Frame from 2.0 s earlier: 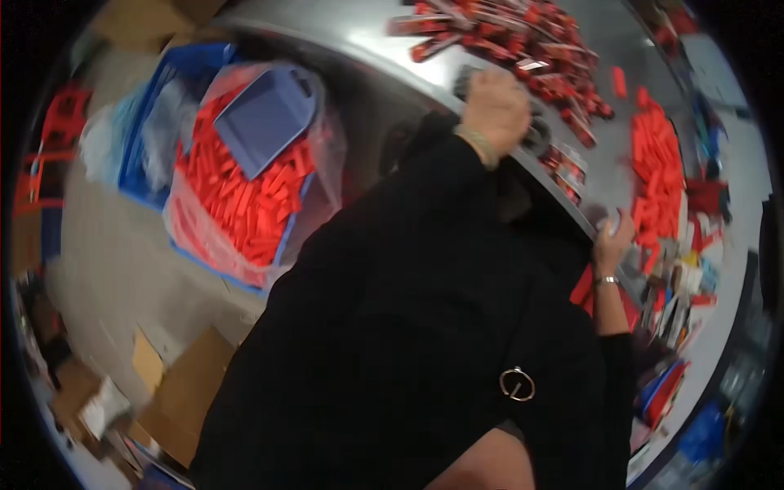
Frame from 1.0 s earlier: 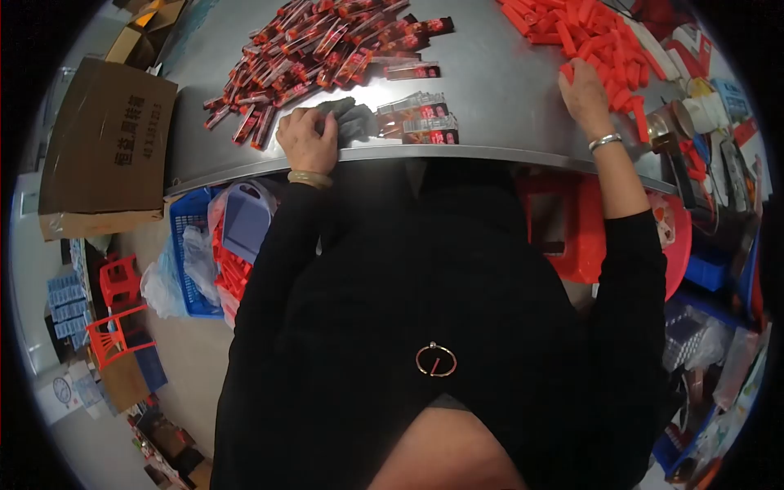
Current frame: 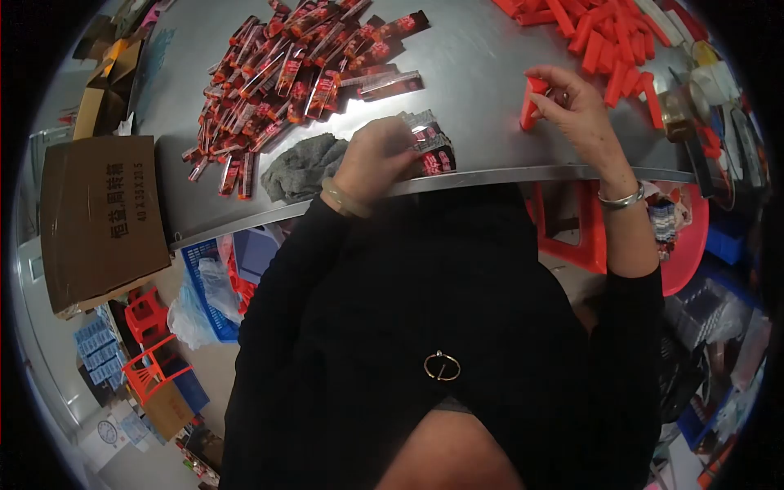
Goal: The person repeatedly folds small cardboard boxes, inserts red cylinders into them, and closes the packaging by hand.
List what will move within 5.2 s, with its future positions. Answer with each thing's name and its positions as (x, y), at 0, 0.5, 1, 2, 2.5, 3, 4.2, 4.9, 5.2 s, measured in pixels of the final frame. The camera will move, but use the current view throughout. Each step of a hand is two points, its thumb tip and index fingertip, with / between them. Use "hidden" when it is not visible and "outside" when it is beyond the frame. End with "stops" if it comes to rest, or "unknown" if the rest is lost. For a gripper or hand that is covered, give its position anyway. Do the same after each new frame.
red plastic tube: (532, 103) (512, 102) (449, 87) (407, 124) (270, 49) hidden hidden hidden hidden
printed packaging sleeve: (423, 135) (411, 132) (411, 131) (407, 124) (270, 49) hidden hidden hidden hidden
red plastic tube: hidden hidden hidden hidden hidden hidden (499, 70) (497, 87) (465, 74)
left hand: (412, 154)/(408, 144) (400, 144)/(403, 136) (393, 135)/(395, 131) (399, 131)/(418, 123) (277, 64)/(271, 53) (392, 137)/(385, 119) (411, 156)/(405, 147) (404, 135)/(404, 129) (403, 130)/(403, 125)
right hand: (533, 97)/(528, 75) (522, 93)/(516, 75) (483, 59)/(465, 53) (408, 167)/(407, 76) (510, 100)/(516, 69) outside (495, 73)/(500, 61) (507, 77)/(501, 56) (504, 53)/(486, 45)

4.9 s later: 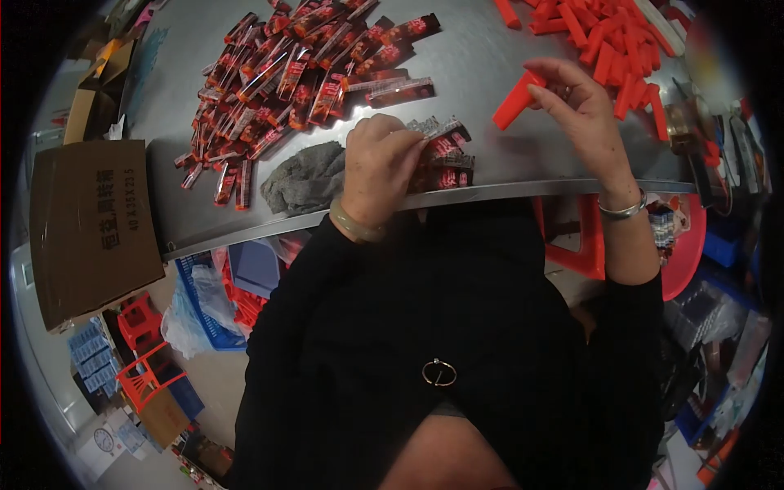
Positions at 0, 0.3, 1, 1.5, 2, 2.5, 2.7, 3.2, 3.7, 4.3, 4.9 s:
red plastic tube: (518, 100) (487, 86) (445, 124) (440, 134) (438, 130) (242, 53) hidden hidden hidden hidden hidden
printed packaging sleeve: (441, 137) (441, 132) (441, 129) (440, 134) (438, 130) (242, 53) hidden hidden hidden hidden hidden
red plastic tube: (506, 11) (506, 11) (506, 11) (506, 11) (506, 11) (506, 11) (506, 11) (517, 9) (512, 71) (504, 94) (527, 105)
printed packaging sleeve: hidden hidden hidden hidden hidden hidden hidden (431, 143) (446, 136) (448, 141) (457, 141)
left hand: (418, 147)/(420, 140) (419, 141)/(419, 137) (439, 140)/(449, 131) (430, 134)/(448, 128) (430, 137)/(441, 124) (250, 60)/(237, 42) (384, 126)/(374, 103) (426, 162)/(422, 153) (417, 142)/(416, 139) (427, 155)/(428, 147) (438, 159)/(441, 153)
right hand: (530, 91)/(523, 69) (530, 67)/(509, 56) (458, 143)/(460, 88) (443, 176)/(447, 83) (444, 176)/(453, 74) (540, 5)/(547, 7) (506, 3)/(525, 4) (514, 19)/(525, 11) (558, 52)/(534, 41) (540, 75)/(524, 68) (540, 104)/(534, 82)

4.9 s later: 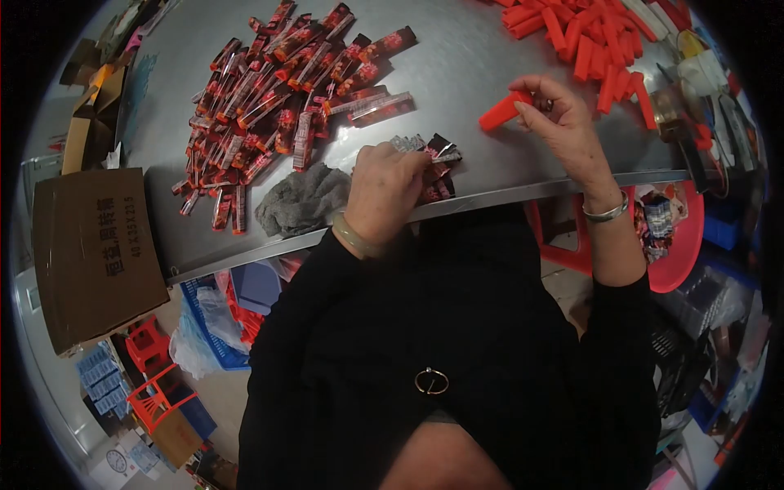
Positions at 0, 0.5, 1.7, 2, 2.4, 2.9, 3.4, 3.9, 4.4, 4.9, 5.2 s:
red plastic tube: (505, 110) (514, 120) (431, 114) (412, 129) (413, 145) (375, 117) (258, 105) hidden hidden hidden hidden
printed packaging sleeve: (439, 153) (437, 152) (422, 139) (412, 132) (414, 145) (375, 117) (258, 104) hidden hidden hidden hidden
red plastic tube: hidden hidden hidden hidden hidden hidden (557, 29) (561, 28) (515, 100) (501, 109) (505, 111)
printed packaging sleeve: hidden hidden (438, 155) (438, 155) (438, 155) (438, 155) (438, 155) (436, 159) (438, 151) (412, 139) (407, 145)
left hand: (421, 173)/(424, 167) (419, 169)/(421, 160) (422, 139)/(423, 130) (408, 131)/(421, 119) (408, 139)/(425, 126) (368, 126)/(378, 109) (277, 95)/(262, 84) (428, 147)/(428, 131) (420, 144)/(419, 139) (403, 138)/(405, 145) (406, 147)/(405, 147)
right hand: (518, 108)/(510, 86) (524, 110)/(521, 87) (446, 88)/(438, 84) (424, 167)/(426, 85) (417, 193)/(417, 95) (462, 169)/(462, 89) (564, 28)/(574, 22) (562, 37)/(572, 21) (536, 100)/(526, 77) (521, 96)/(514, 84) (529, 112)/(529, 84)

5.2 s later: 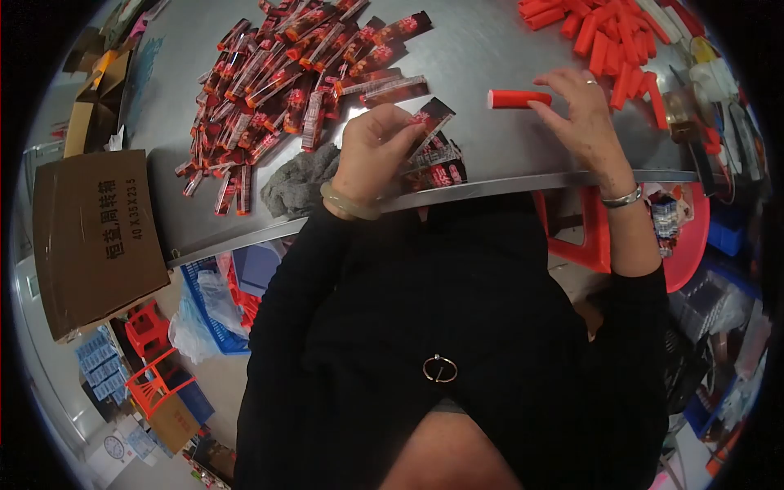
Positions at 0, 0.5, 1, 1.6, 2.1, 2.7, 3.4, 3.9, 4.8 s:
red plastic tube: (519, 99) (509, 94) (516, 77) (506, 82) (498, 81) (494, 84) (470, 118) (449, 139) (333, 57)
printed packaging sleeve: (425, 124) (427, 128) (446, 134) (436, 133) (448, 129) (447, 133) (456, 158) (443, 142) (356, 48)
left hand: (420, 130)/(418, 130) (415, 129)/(416, 129) (431, 138)/(433, 132) (425, 129)/(428, 129) (429, 136)/(431, 132) (426, 135)/(430, 129) (449, 137)/(480, 153) (453, 139)/(460, 137) (337, 67)/(334, 56)
right hand: (544, 102)/(545, 74) (508, 102)/(501, 83) (558, 53)/(537, 36) (544, 69)/(529, 56) (538, 52)/(513, 45) (531, 55)/(507, 47) (496, 87)/(473, 71) (458, 154)/(459, 89) (536, 154)/(550, 114)

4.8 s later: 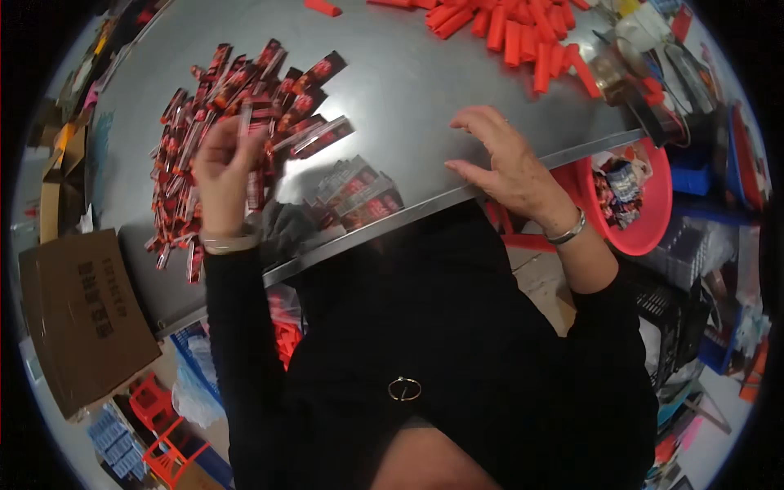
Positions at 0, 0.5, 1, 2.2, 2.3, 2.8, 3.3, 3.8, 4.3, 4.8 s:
red plastic tube: (541, 69) (542, 67) (539, 78) (423, 132) (423, 137) (381, 116) (362, 133) (333, 186) (327, 197) (324, 200)
printed packaging sleeve: hidden hidden hidden (368, 181) (363, 182) (359, 166) (364, 170) (354, 184) (353, 191) (351, 195)
left hand: (258, 131)/(254, 121) (339, 191)/(326, 177) (346, 189)/(331, 173) (358, 199)/(356, 191) (354, 197)/(353, 192) (346, 191)/(346, 183) (353, 186)/(355, 179) (346, 173)/(366, 165) (329, 176)/(371, 176) (328, 182)/(369, 176)
right hand: (459, 165)/(464, 121) (544, 58)/(559, 52) (533, 59)/(537, 43) (434, 128)/(425, 102) (436, 131)/(424, 106) (422, 72)/(401, 68) (387, 103)/(371, 91) (371, 222)/(343, 143) (374, 223)/(338, 151) (371, 235)/(337, 148)

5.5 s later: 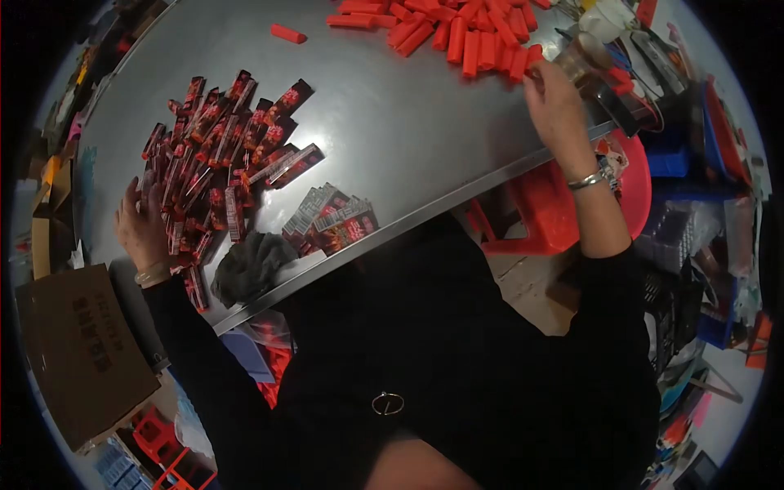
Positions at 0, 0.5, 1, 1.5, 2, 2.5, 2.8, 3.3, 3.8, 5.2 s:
red plastic tube: hidden (533, 67) (449, 104) (399, 138) (372, 140) (351, 154) (352, 155) (330, 196) (326, 222) hidden
printed packaging sleeve: hidden hidden hidden (341, 204) (339, 201) (344, 211) (342, 217) (331, 221) (326, 222) hidden
left hand: (147, 188)/(134, 181) (327, 228)/(316, 219) (342, 224)/(337, 212) (337, 222)/(336, 214) (324, 215)/(324, 205) (331, 221)/(335, 212) (332, 224)/(341, 217) (335, 214)/(345, 208) (320, 206)/(340, 194) (330, 222)/(323, 201)
right hand: (524, 82)/(533, 67) (542, 74)/(543, 64) (454, 109)/(447, 76) (405, 144)/(395, 118) (388, 117)/(380, 96) (354, 113)/(348, 114) (352, 117)/(349, 117) (339, 183)/(327, 150) (349, 254)/(307, 179) (458, 52)/(481, 39)

